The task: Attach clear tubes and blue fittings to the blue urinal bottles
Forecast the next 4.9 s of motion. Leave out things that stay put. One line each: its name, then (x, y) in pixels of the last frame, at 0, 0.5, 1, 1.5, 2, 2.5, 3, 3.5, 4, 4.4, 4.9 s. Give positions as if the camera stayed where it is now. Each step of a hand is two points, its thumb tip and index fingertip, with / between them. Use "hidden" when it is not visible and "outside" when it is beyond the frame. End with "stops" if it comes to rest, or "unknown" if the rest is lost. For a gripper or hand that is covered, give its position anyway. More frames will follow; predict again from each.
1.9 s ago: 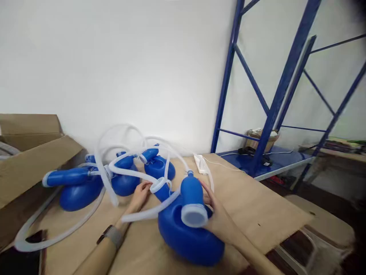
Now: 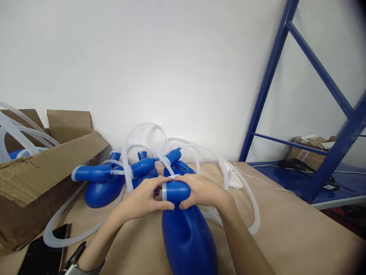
blue urinal bottle: (188, 240) (194, 241) (197, 239) (200, 236) (203, 238) (205, 257) (204, 257) (214, 245) (216, 247) (211, 255) (211, 255)
blue funnel fitting with handle: (177, 191) (182, 192) (186, 191) (188, 193) (190, 197) (193, 196) (185, 196) (169, 178) (168, 164) (165, 154) (154, 147)
clear corrugated tube with connector cap: (256, 216) (256, 216) (256, 216) (256, 216) (256, 216) (256, 216) (256, 216) (278, 224) (280, 228) (281, 231) (284, 235)
translucent lid with strap: (164, 192) (169, 192) (162, 199) (146, 225) stops
white plastic ring: hidden hidden (173, 192) (176, 194) (174, 196) (145, 219) stops
left hand: (174, 203)/(173, 178) (170, 186)/(174, 189) (162, 205)/(167, 194) (172, 200)/(173, 199) (179, 207)/(167, 207) (145, 224)/(145, 219) (193, 207)/(185, 184) (166, 181)/(165, 164) (161, 152)/(158, 142) (157, 141)/(156, 145) (149, 137)/(145, 149)
right hand: (180, 209)/(171, 183) (183, 210)/(178, 188) (189, 212)/(178, 179) (193, 212)/(181, 181) (194, 216)/(182, 189) (197, 215)/(186, 184) (191, 221)/(185, 176) (193, 200)/(185, 179) (192, 167)/(195, 183) (188, 168)/(187, 182) (176, 174)/(184, 185)

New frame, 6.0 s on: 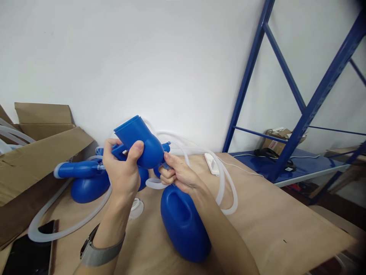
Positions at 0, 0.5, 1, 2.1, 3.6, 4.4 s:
blue urinal bottle: (184, 223) (184, 223) (184, 223) (183, 221) (195, 219) (195, 201)
blue funnel fitting with handle: (140, 143) (134, 147) (81, 135) hidden hidden (162, 196)
clear corrugated tube with connector cap: (235, 199) (235, 200) (235, 200) (235, 200) (244, 202) outside
left hand: (140, 139)/(126, 147) (138, 150)/(112, 152) (89, 129)/(94, 141) (157, 172)/(152, 170) (167, 163)/(165, 170) (166, 178)/(159, 182)
right hand: (164, 150)/(168, 164) (163, 167)/(160, 173) (149, 199)/(121, 196) (161, 175)/(165, 172) (175, 201)/(181, 164) (188, 197)/(173, 177)

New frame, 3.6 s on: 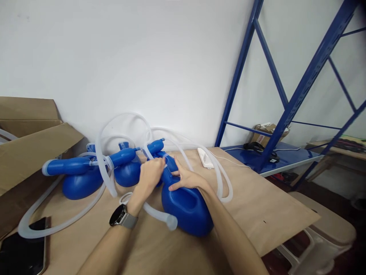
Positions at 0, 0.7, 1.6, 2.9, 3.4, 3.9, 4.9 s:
blue urinal bottle: (186, 208) (187, 192) (188, 192) (194, 192) stops
blue funnel fitting with handle: hidden (156, 189) (156, 189) (145, 187) (143, 185) (166, 144) (164, 147)
clear corrugated tube with connector cap: (230, 189) (219, 257) (241, 232) stops
white plastic ring: hidden (163, 175) (151, 182) (134, 172) (134, 162) (141, 142) (145, 149)
left hand: (161, 158)/(158, 165) (159, 171)/(153, 175) (156, 182)/(147, 183) (136, 177)/(131, 176) (142, 166)/(135, 163) (149, 142)/(143, 130) (168, 149)/(153, 128)
right hand: (168, 192)/(174, 159) (180, 188)/(166, 171) (184, 192)/(166, 174) (152, 190)/(151, 189) (147, 193)/(149, 183) (162, 148)/(172, 129) (172, 140)/(171, 133)

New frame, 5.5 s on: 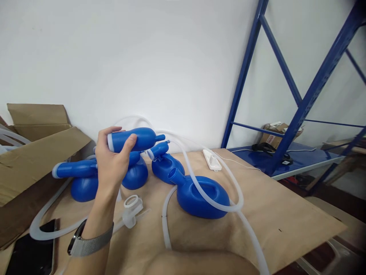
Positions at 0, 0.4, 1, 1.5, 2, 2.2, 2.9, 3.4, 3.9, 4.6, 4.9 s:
blue urinal bottle: (201, 196) (201, 196) (201, 196) (201, 196) (201, 196) (201, 196) (201, 196) (199, 209) (202, 203) (204, 215) (204, 213)
blue funnel fitting with handle: (134, 140) (145, 145) (169, 189) (157, 200) (145, 210) (137, 212) (142, 208) stops
clear corrugated tube with connector cap: (229, 249) (212, 252) (253, 135) (213, 191) outside stops
white plastic ring: (132, 202) (132, 202) (132, 202) hidden hidden hidden hidden hidden (127, 200) (168, 191) (169, 190)
white plastic ring: (110, 142) (125, 144) (162, 171) hidden hidden hidden hidden hidden hidden hidden hidden
clear corrugated tube: (233, 209) (233, 209) (233, 209) (233, 209) (217, 212) (221, 215) (254, 188) (253, 209) stops
left hand: (133, 135)/(123, 129) (146, 140)/(136, 132) (175, 186)/(176, 170) unknown

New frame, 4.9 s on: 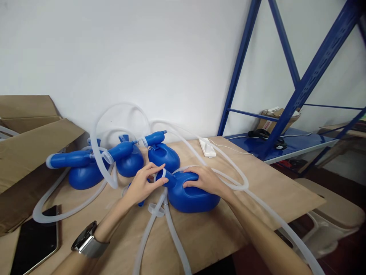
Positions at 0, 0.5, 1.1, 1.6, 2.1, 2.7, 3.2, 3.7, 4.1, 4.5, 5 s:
blue urinal bottle: (193, 193) (193, 194) (195, 185) (190, 181) stops
blue funnel fitting with handle: (137, 196) (137, 196) (137, 196) (139, 189) (135, 181) (134, 200) (141, 194) (141, 194) (143, 196) (146, 194) (141, 202)
translucent lid with strap: hidden hidden hidden hidden (120, 201) (122, 194) (125, 187) (127, 187) (128, 189) (130, 188) (123, 195)
white plastic ring: (161, 175) (163, 172) (164, 169) (155, 164) stops
white plastic ring: hidden hidden hidden hidden (132, 167) (128, 182) (132, 183) (135, 183) (136, 185) (139, 185) hidden
blue funnel fitting with lid: (120, 151) (120, 151) (120, 151) (120, 151) (118, 167) (108, 183) stops
left hand: (169, 176)/(168, 164) (170, 167)/(182, 164) (140, 172)/(144, 172) (128, 191)/(133, 187) (128, 188)/(129, 180) (130, 191)/(130, 177) (133, 190)/(132, 177) (134, 190)/(136, 178) (135, 189)/(140, 179) (135, 199)/(140, 177) (126, 209)/(142, 195)
right hand: (182, 183)/(180, 172) (183, 187)/(179, 174) (187, 176)/(186, 166) (133, 193)/(135, 180) (144, 192)/(140, 173) (135, 211)/(133, 178) (142, 204)/(135, 175) (142, 205)/(139, 171) (145, 205)/(138, 176) (151, 195)/(142, 173) (144, 205)/(135, 183)

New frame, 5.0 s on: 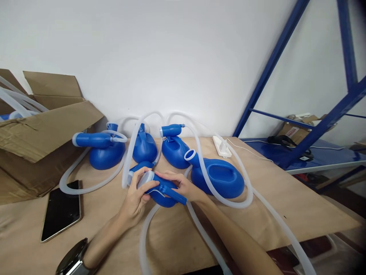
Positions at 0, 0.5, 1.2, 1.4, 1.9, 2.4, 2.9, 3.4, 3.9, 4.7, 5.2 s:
blue funnel fitting with handle: (163, 192) (149, 175) (153, 181) (153, 182) (155, 188) (155, 188) (150, 176) (154, 176) (147, 170) (141, 167) (131, 165)
clear corrugated tube with connector cap: (143, 240) (143, 240) (143, 240) (143, 240) (143, 240) (143, 240) (143, 240) (143, 240) (143, 240) (143, 257) (139, 236)
translucent lid with strap: (145, 181) (133, 173) (139, 183) (139, 183) (143, 185) (141, 185) (135, 180) (139, 183) (132, 177) (124, 179) (111, 177)
left hand: (146, 196)/(158, 184) (141, 176)/(147, 171) (151, 184)/(153, 181) (151, 184)/(152, 181) (154, 185)/(156, 183) (153, 186)/(155, 182) (147, 176)/(139, 170) (150, 180)/(140, 173) (144, 173)/(134, 169) (134, 172)/(124, 171) (118, 169)/(110, 170)
right hand: (163, 195)/(153, 171) (172, 168)/(157, 169) (161, 187)/(160, 180) (160, 188)/(162, 180) (164, 184)/(163, 186) (162, 183)/(163, 182) (172, 169)/(167, 167) (178, 192)/(174, 179) (177, 198)/(172, 177) (172, 159)/(176, 155) (180, 127)/(187, 127)

